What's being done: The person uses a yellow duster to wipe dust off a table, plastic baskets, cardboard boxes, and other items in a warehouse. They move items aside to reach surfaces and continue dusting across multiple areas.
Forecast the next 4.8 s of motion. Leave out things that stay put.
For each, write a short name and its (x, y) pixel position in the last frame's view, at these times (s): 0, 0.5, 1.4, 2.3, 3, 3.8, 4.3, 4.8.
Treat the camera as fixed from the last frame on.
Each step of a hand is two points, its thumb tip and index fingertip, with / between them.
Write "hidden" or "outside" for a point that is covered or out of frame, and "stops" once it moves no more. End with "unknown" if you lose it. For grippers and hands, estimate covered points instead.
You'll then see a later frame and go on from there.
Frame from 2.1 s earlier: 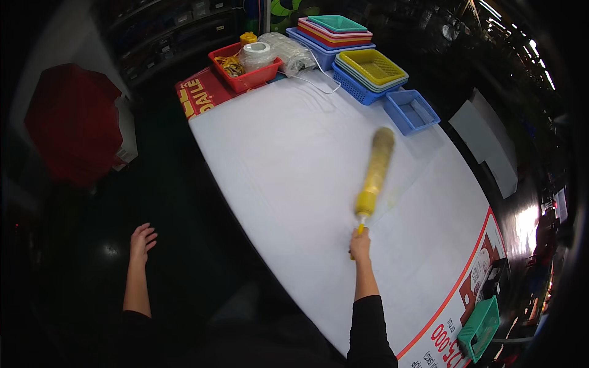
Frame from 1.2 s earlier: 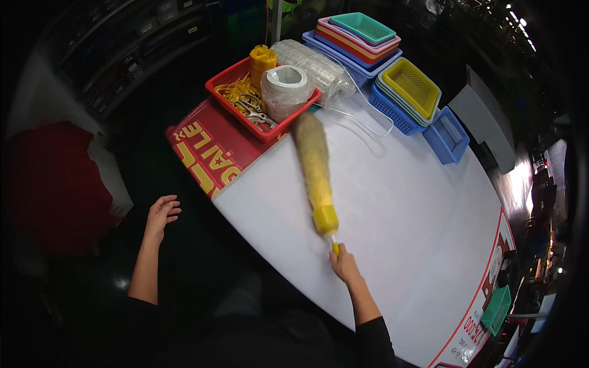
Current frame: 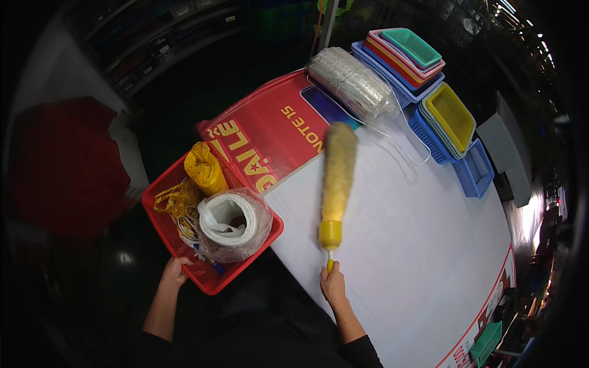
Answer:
yellow duster: (336, 191) (283, 133) (281, 206) (388, 296) outside outside outside outside
red basket of packing supplies: (213, 224) (172, 278) (215, 177) (302, 103) (301, 119) stops
left hand: (189, 263)/(190, 247) (172, 328)/(171, 316) (195, 223)/(198, 212) (292, 125)/(295, 127) (308, 178)/(313, 174) (413, 349)/(415, 345) outside outside
right hand: (324, 268)/(332, 267) (303, 195)/(309, 190) (306, 259)/(315, 256) (317, 328)/(312, 328) (335, 366)/(328, 363) outside outside outside

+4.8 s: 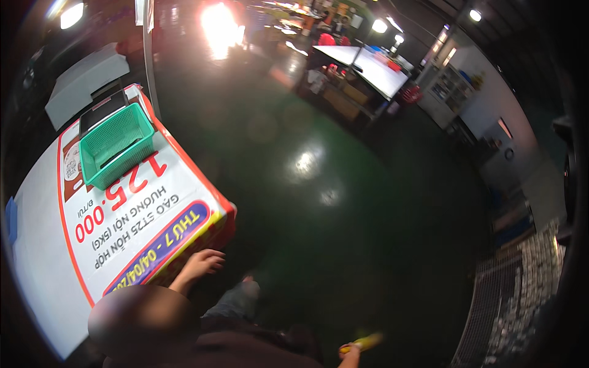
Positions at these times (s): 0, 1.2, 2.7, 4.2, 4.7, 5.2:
yellow duster: (366, 342) (198, 70) (75, 102) (119, 115) (105, 119) (99, 109)
black plastic crate: (103, 110) (103, 110) (112, 130) (120, 61) (122, 64) (126, 102)
left hand: (217, 261)/(221, 256) (198, 99)/(196, 101) (133, 110)/(139, 121) (103, 58)/(106, 59) (106, 60)/(108, 60) (126, 75)/(135, 79)
right hand: (351, 340)/(350, 343) (233, 69)/(232, 71) (97, 84)/(98, 84) (105, 119)/(102, 132) (77, 128)/(75, 137) (78, 113)/(75, 121)

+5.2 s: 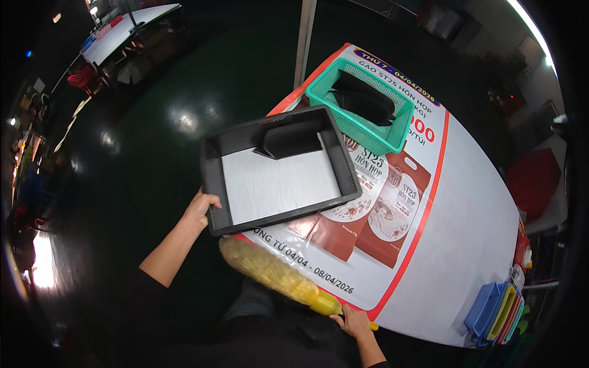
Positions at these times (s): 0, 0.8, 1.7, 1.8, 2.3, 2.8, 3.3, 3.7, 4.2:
yellow duster: (285, 281) (274, 244) (411, 265) (425, 314) (430, 341) (456, 264) outside (442, 349) (476, 298)
black plastic crate: (279, 170) (312, 162) (329, 163) stops
small blue plastic basket: (484, 311) (484, 311) (484, 311) (484, 311) (484, 311) (481, 308) (510, 310) (502, 317) (500, 315)
left hand: (218, 205)/(220, 182) (272, 139)/(273, 138) (342, 219)/(352, 218) (348, 236)/(357, 235) (470, 312)/(471, 310) (475, 307)/(475, 299) (503, 309)/(506, 301) (506, 315)/(506, 304) (491, 312)/(488, 308)
right hand: (329, 318)/(343, 312) (298, 301)/(310, 304) (390, 299)/(376, 303) (398, 338)/(384, 337) outside (440, 300)/(434, 298) outside outside (459, 330)/(451, 331)

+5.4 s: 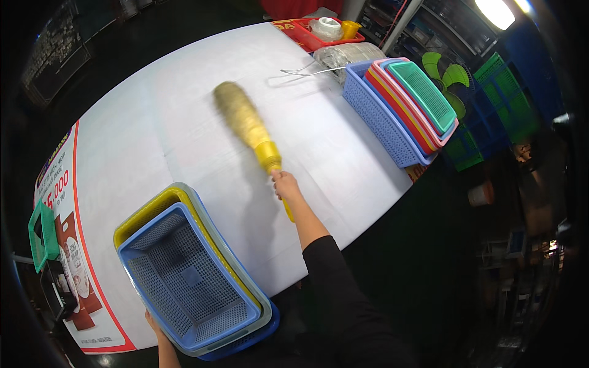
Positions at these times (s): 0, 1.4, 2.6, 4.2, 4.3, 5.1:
yellow duster: (252, 133) (403, 309) outside hidden hidden hidden
small blue plastic basket: (189, 276) (204, 230) (258, 84) hidden hidden hidden
stack of yellow, pale and blue baskets: (195, 274) (215, 232) (265, 113) hidden hidden hidden
left hand: (149, 304)/(156, 298) (161, 228)/(172, 221) (215, 208)/(217, 213) unknown
right hand: (275, 172)/(276, 182) (371, 331)/(360, 330) outside outside outside unknown

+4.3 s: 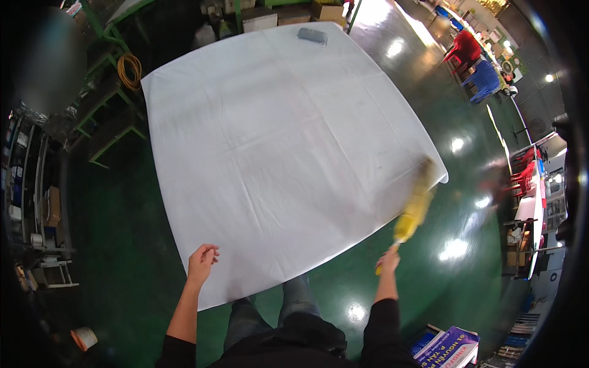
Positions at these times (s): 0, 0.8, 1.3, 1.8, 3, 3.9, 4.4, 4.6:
yellow duster: (413, 208) (251, 128) (215, 88) (219, 71) (436, 283) (424, 238) (472, 264) (460, 279)
left hand: (212, 250)/(217, 249) (189, 220)/(184, 208) (194, 229)/(183, 217) (196, 230)/(185, 218) (190, 225)/(181, 214) (277, 286)/(277, 279) (315, 259)/(309, 261) (380, 201)/(378, 201)
right hand: (394, 245)/(385, 254) (285, 178)/(289, 173) (227, 123)/(230, 133) (235, 95)/(241, 95) (427, 281)/(427, 282) (409, 292)/(408, 294) (462, 286)/(458, 293) (459, 283)/(457, 289)

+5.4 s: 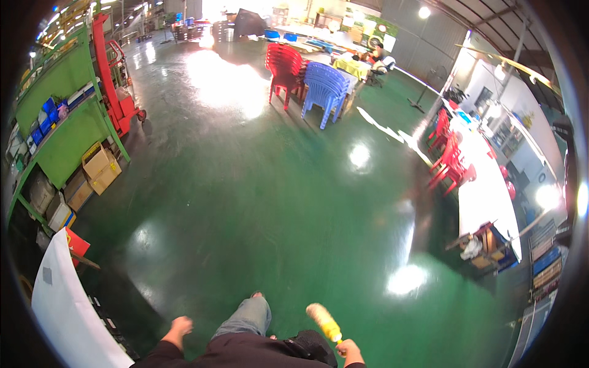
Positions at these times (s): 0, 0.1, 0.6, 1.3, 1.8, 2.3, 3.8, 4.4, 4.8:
yellow duster: (326, 324) (339, 283) (360, 141) (291, 61) (264, 43) (255, 31) (295, 47) (292, 45) (311, 53)
left hand: (189, 326)/(189, 328) (182, 315)/(183, 316) (311, 142)/(310, 144) (300, 65)/(303, 69) (277, 49)/(276, 50) (262, 38)/(262, 40) (292, 48)/(292, 52) stops
right hand: (335, 349)/(337, 350) (349, 312)/(349, 313) (357, 182)/(360, 180) (307, 74)/(311, 69) (281, 48)/(280, 50) (264, 34)/(263, 36) (284, 43)/(288, 44) (287, 40)/(292, 42) (304, 54)/(308, 56)

